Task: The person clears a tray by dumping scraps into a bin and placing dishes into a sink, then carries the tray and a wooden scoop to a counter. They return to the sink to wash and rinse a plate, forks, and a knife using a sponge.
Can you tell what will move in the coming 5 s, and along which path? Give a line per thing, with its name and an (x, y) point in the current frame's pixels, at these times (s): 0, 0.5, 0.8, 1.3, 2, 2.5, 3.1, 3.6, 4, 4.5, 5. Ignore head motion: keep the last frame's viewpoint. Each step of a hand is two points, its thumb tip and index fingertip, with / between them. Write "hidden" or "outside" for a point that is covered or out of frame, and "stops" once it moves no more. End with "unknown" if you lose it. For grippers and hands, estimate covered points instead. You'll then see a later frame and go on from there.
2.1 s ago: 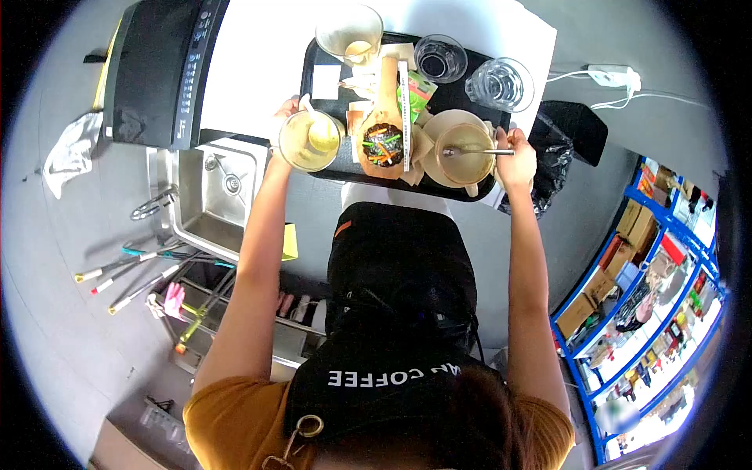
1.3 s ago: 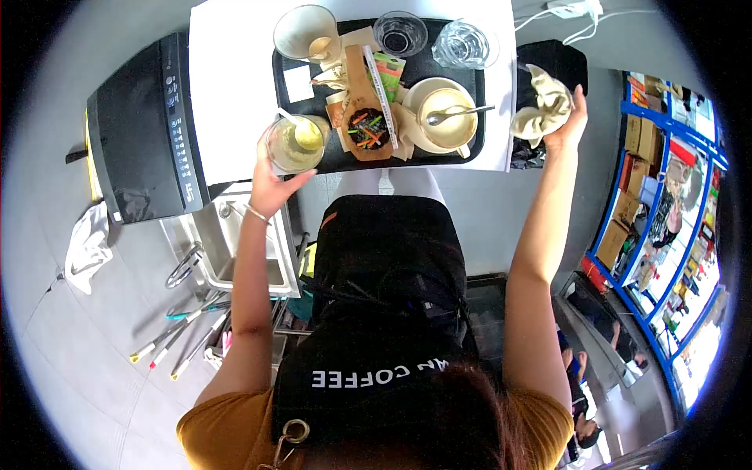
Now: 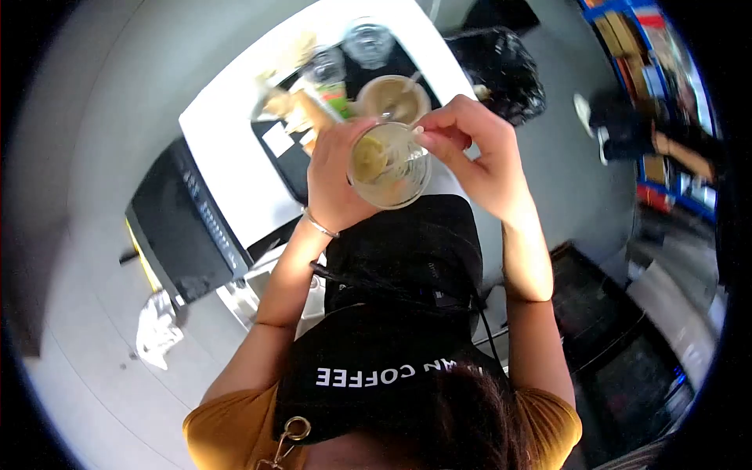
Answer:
tall glass with yellow pulp: (388, 164) (553, 111) (536, 75) (505, 77) (513, 77) (502, 79) (501, 82) (518, 83) (534, 77) (503, 93) (530, 79)
white drinking straw: (402, 148) (612, 124) (592, 88) (545, 86) (541, 84) hidden hidden hidden hidden hidden hidden
left hand: (400, 182)/(376, 126) (560, 130)/(553, 92) (552, 78)/(536, 79) (517, 75)/(506, 83) (526, 77)/(513, 80) (513, 74)/(506, 81) (516, 85)/(493, 82) (526, 99)/(512, 74) (545, 94)/(533, 72) (507, 103)/(497, 110) (541, 85)/(526, 83)
right hand: (422, 144)/(423, 124) (627, 140)/(623, 135) (602, 101)/(600, 99) (551, 94)/(551, 92) (546, 94)/(545, 92) (533, 109)/(536, 106) (527, 118)/(529, 115) (537, 113)/(539, 110) (543, 105)/(552, 92) (505, 96)/(498, 106) (529, 80)/(524, 81)

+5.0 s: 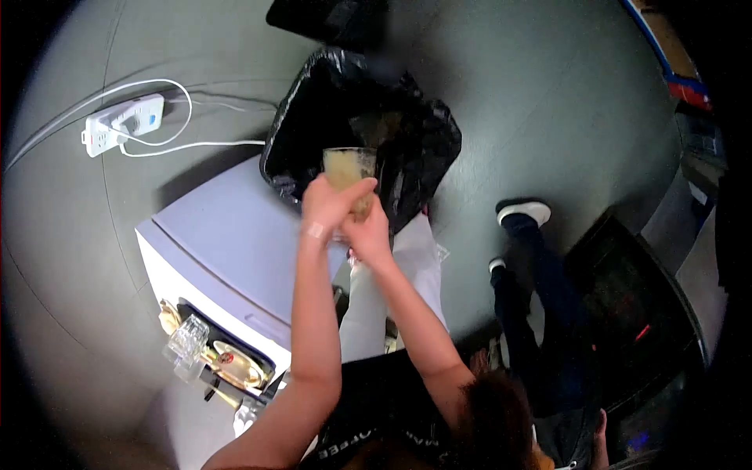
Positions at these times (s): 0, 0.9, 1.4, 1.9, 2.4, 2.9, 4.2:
tall glass with yellow pulp: (350, 182) outside outside (481, 449) (496, 439) (551, 408) hidden
left hand: (370, 182)/(355, 185) (330, 461)/(288, 463) (337, 437)/(335, 429) (445, 443)/(455, 437) (439, 433)/(444, 425) (424, 436)/(426, 428) (372, 426)/(372, 418)
right hand: (335, 207)/(347, 186) outside outside (485, 439)/(481, 441) (497, 429)/(496, 429) (550, 400)/(551, 401) outside

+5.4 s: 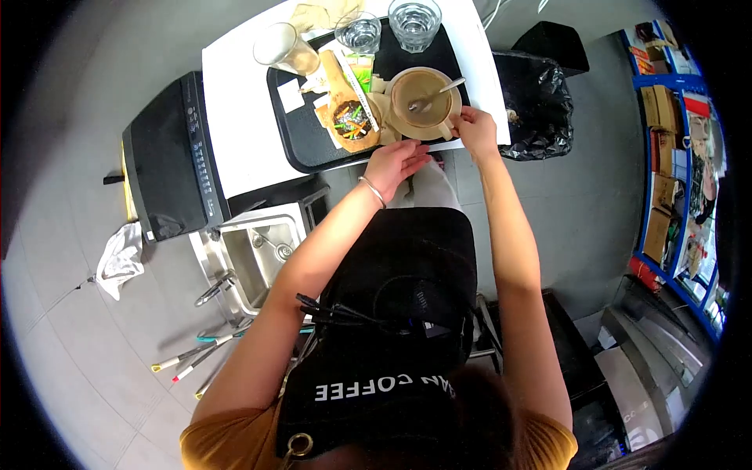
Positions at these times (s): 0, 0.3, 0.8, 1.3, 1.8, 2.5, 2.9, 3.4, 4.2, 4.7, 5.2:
coffee cup with saucer and spoon: (423, 101) (446, 119) (522, 339) (461, 424) (459, 388) (470, 364) hidden hidden hidden hidden hidden
tall glass with milky residue: (286, 49) (286, 49) (286, 49) (286, 49) (286, 49) (286, 49) (286, 49) (286, 49) (271, 67) (561, 118) (537, 125)
clear faceted water glass: (358, 34) (358, 34) (358, 34) (358, 34) (358, 34) (358, 34) (358, 34) (358, 34) (358, 34) (358, 34) (339, 39)
left hand: (411, 144)/(420, 143) (418, 159)/(426, 156) (458, 266)/(461, 260) (481, 351)/(478, 346) (456, 371)/(452, 361) (433, 355)/(428, 347) (405, 330)/(404, 323) (288, 114)/(246, 100) (289, 68)/(249, 34) (570, 153)/(549, 87) (364, 52)/(323, 25)
right hand: (452, 115)/(450, 117) (472, 141)/(469, 141) (507, 350)/(514, 342) (444, 428)/(452, 427) (444, 392)/(451, 390) (458, 366)/(456, 367) (475, 383)/(477, 383) (476, 287)/(498, 280) (382, 44)/(417, 5) (539, 132)/(567, 106) (532, 110)/(527, 121)

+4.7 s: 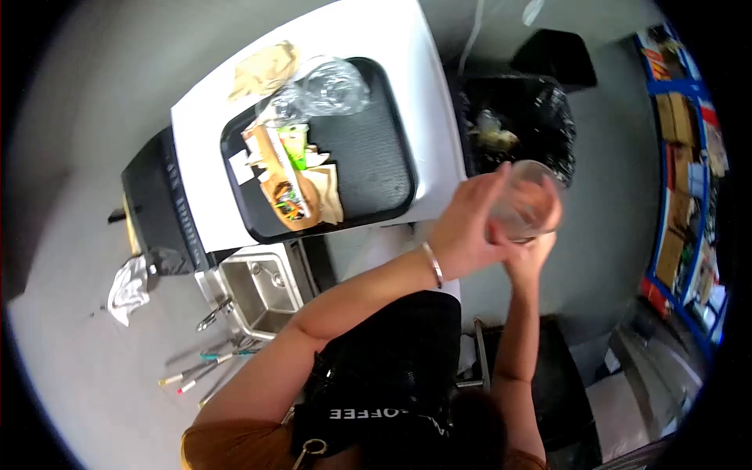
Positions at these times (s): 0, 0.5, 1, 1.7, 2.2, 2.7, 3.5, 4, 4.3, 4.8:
tall glass with milky residue: (525, 202) (526, 167) (526, 171) (376, 168) (364, 156) (285, 69) (331, 57) (327, 54) (331, 165) outside
clear faceted water glass: (286, 106) (280, 105) (238, 145) (256, 222) (279, 239) (256, 258) (249, 258) (245, 253) (242, 253) (367, 390)
clear faceted water glass: (333, 88) (333, 88) (333, 88) (333, 88) (333, 88) (333, 88) (332, 92) (324, 85) (325, 141) (433, 467)
left hand: (522, 257)/(507, 167) (300, 124)/(258, 95) (261, 155)/(207, 121) (278, 246)/(223, 190) (294, 261)/(262, 207) (272, 276)/(236, 230) (264, 274)/(232, 233) (261, 268)/(228, 228) (258, 272)/(219, 229) (365, 401)/(388, 402)
right hand: (492, 221)/(539, 181) (520, 152)/(516, 163) (525, 164)/(525, 169) (350, 176)/(381, 105) (329, 180)/(398, 109) (276, 105)/(290, 35) (294, 114)/(350, 49) (294, 90)/(344, 42) (285, 185)/(368, 111) outside

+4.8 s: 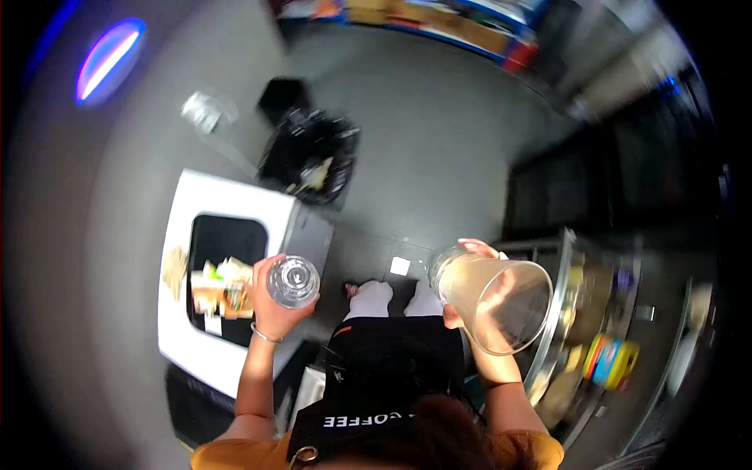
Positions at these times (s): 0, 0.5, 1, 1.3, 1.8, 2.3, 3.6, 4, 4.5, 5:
tall glass with milky residue: (497, 300) (584, 404) (598, 393) (594, 387) (582, 389) (585, 366) (586, 302) stops
clear faceted water glass: (293, 282) (571, 301) (571, 310) (563, 306) (554, 331) stops
clear faceted water glass: (448, 269) (569, 387) (586, 373) (587, 369) (576, 373) hidden (567, 314) (566, 312) (568, 316) (566, 322)
left hand: (312, 295)/(282, 259) (574, 321)/(587, 293) (573, 316)/(578, 300) (562, 316)/(567, 307) (552, 337)/(565, 327) (599, 352)/(606, 348) (578, 307)/(589, 291) (577, 306)/(588, 290) (575, 307)/(586, 288) (578, 311)/(591, 294)
right hand: (473, 290)/(470, 263) (583, 397)/(579, 384) (592, 384)/(586, 393) (586, 376)/(585, 385) (571, 377)/(572, 390) (582, 353)/(579, 362) (563, 308)/(568, 316) (560, 305)/(569, 311) (562, 308)/(570, 315) (559, 314)/(566, 323)

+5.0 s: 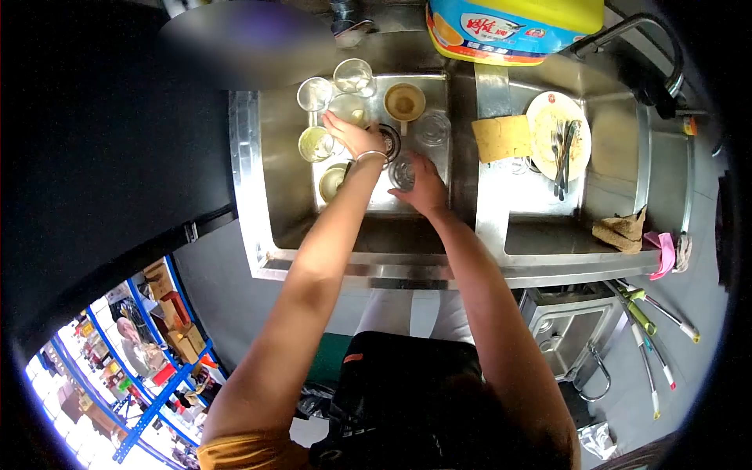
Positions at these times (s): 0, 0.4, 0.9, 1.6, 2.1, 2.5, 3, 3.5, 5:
black serving tray: hidden hidden (410, 463) (410, 463) (410, 463) (408, 462) (381, 453) (305, 448) (344, 454)
clear faceted water glass: (405, 173) (425, 149) hidden hidden hidden hidden hidden hidden hidden
paper-wrapped straw: hidden hidden hidden outside outside (366, 467) (323, 459) (246, 448) (277, 434)
pile of napkins and wrappers: hidden hidden (410, 466) (410, 466) (410, 466) (413, 465) (385, 456) (309, 451) hidden
left hand: (375, 121)/(326, 110) (295, 323)/(262, 310) outside outside outside outside outside outside outside
right hand: (393, 190)/(411, 149) (392, 201)/(416, 167) (366, 395)/(368, 389) outside outside (377, 466)/(365, 464) (340, 454)/(335, 450) (266, 441)/(261, 438) (280, 432)/(286, 426)

